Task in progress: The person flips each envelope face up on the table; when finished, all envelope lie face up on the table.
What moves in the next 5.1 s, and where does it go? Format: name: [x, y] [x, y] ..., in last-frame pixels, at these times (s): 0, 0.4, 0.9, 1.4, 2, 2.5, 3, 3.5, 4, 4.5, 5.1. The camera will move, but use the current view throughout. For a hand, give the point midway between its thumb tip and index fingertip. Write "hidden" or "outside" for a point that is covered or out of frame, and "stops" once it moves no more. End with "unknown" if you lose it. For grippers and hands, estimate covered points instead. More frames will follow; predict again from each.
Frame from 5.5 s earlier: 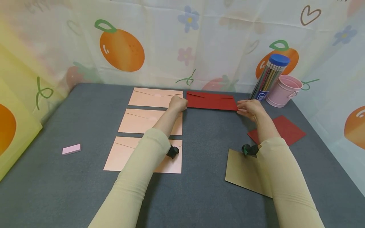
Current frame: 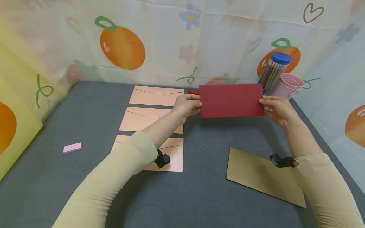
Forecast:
red envelope: [232, 101] [225, 101] [221, 105] [218, 107] [219, 114] [219, 116] [216, 118] [216, 120] stops
left hand: [199, 101] [191, 102] [187, 106] [185, 107] [185, 113] [183, 112] [183, 114] [184, 116] [186, 117] [186, 118] [201, 128]
right hand: [254, 98] [251, 101] [248, 105] [244, 106] [243, 111] [242, 115] [240, 117] [240, 119] [240, 120] [241, 120] [250, 129]

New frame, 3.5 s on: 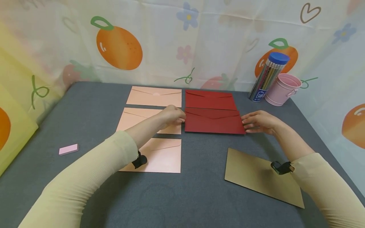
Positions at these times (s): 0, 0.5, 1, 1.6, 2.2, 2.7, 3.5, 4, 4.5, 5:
gold envelope: [261, 176] [261, 176] [261, 176] [261, 176] [261, 176] [261, 176] [260, 172] [253, 159] [240, 143] [233, 133]
left hand: [182, 117] [183, 117] [184, 118] [199, 128] [220, 150] [222, 153] [221, 152] [215, 142] [203, 133] [194, 127]
right hand: [238, 119] [237, 120] [239, 120] [248, 129] [276, 150] [291, 167] [291, 174] [281, 162] [268, 144] [263, 134]

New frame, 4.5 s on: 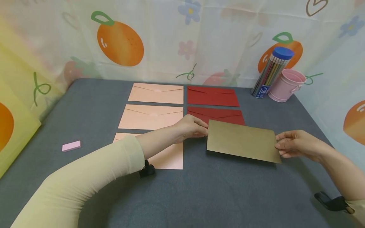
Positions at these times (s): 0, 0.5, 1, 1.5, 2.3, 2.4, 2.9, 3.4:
gold envelope: [242, 141] [235, 130] [229, 120] [228, 116] [221, 123] [221, 124] [221, 138] [221, 149]
left hand: [205, 130] [196, 124] [190, 115] [187, 113] [184, 115] [185, 117] [187, 129] [186, 137]
right hand: [271, 141] [266, 131] [260, 125] [256, 119] [255, 117] [253, 117] [248, 127] [246, 138]

